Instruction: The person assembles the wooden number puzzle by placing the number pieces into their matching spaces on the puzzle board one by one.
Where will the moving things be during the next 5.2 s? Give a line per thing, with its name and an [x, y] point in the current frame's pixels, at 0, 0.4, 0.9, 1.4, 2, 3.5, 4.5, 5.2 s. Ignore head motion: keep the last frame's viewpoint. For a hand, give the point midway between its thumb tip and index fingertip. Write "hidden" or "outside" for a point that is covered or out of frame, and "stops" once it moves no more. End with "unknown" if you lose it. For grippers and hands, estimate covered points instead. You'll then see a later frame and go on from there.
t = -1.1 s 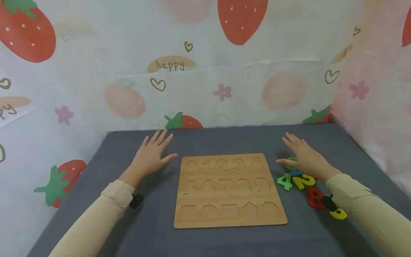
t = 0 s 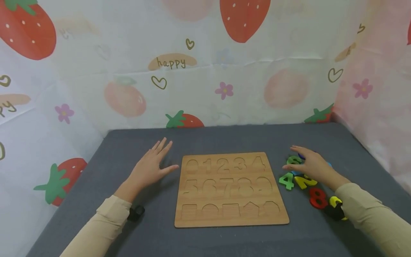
green number 6 piece: [294, 161] [294, 161] [294, 161] [294, 161] [293, 161] [254, 164] [227, 175] [214, 184]
left hand: [175, 153] [173, 156] [174, 158] [177, 164] [180, 170] stops
right hand: [278, 155] [279, 157] [281, 158] [283, 158] [282, 159] [246, 162] [221, 172] [209, 179]

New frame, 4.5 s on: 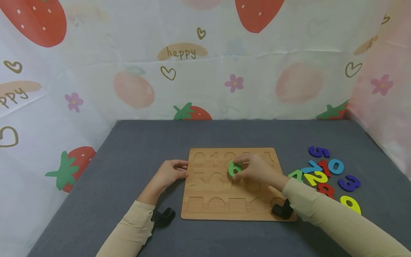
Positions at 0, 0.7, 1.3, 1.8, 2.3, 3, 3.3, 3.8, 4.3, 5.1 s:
green number 6 piece: [235, 170] [222, 178] [216, 181] stops
right hand: [228, 166] [216, 173] [210, 176] [210, 178] [210, 178] [216, 169] [232, 157] [255, 146] [270, 141] [291, 136]

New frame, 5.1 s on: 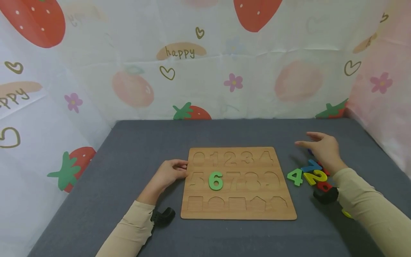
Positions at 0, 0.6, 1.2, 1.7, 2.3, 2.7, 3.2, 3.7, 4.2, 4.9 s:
purple number 5 piece: [318, 151] [318, 151] [315, 151] [312, 151] [311, 150] [305, 148] [285, 144] [260, 147] [238, 155] [217, 165]
right hand: [291, 135] [303, 137] [308, 143] [305, 146] [305, 148] [297, 146] [276, 143] [253, 145] [233, 153] [213, 162]

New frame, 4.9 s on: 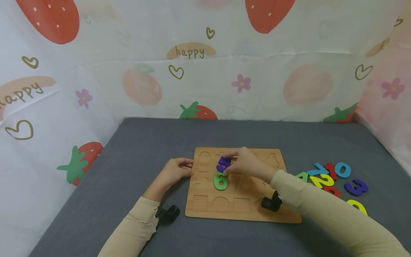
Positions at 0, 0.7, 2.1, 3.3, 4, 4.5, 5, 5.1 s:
purple number 5 piece: [223, 165] [208, 173] [202, 181] stops
right hand: [219, 162] [203, 171] [198, 177] [237, 157] [269, 158] [282, 162] [288, 167] [289, 168]

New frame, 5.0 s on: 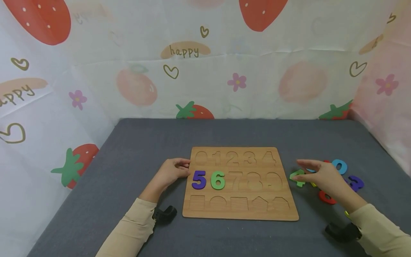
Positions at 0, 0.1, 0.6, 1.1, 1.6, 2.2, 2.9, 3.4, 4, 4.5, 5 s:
green number 4 piece: [298, 178] [298, 178] [298, 178] [296, 178] [296, 179] [290, 165] [272, 158] stops
right hand: [284, 165] [286, 166] [287, 168] [286, 173] [285, 177] [279, 162] [262, 156] [259, 157] [258, 156] [275, 149] [292, 152]

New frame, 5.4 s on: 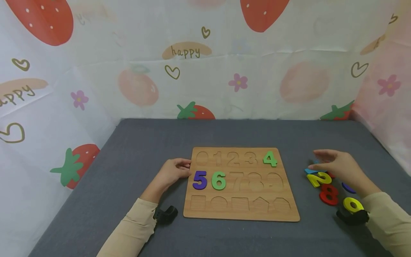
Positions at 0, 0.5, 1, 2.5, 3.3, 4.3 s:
light blue number 7 piece: [312, 169] [312, 169] [313, 167] [285, 163] [256, 171] [239, 180]
right hand: [300, 156] [305, 161] [302, 163] [274, 162] [247, 170] [231, 177]

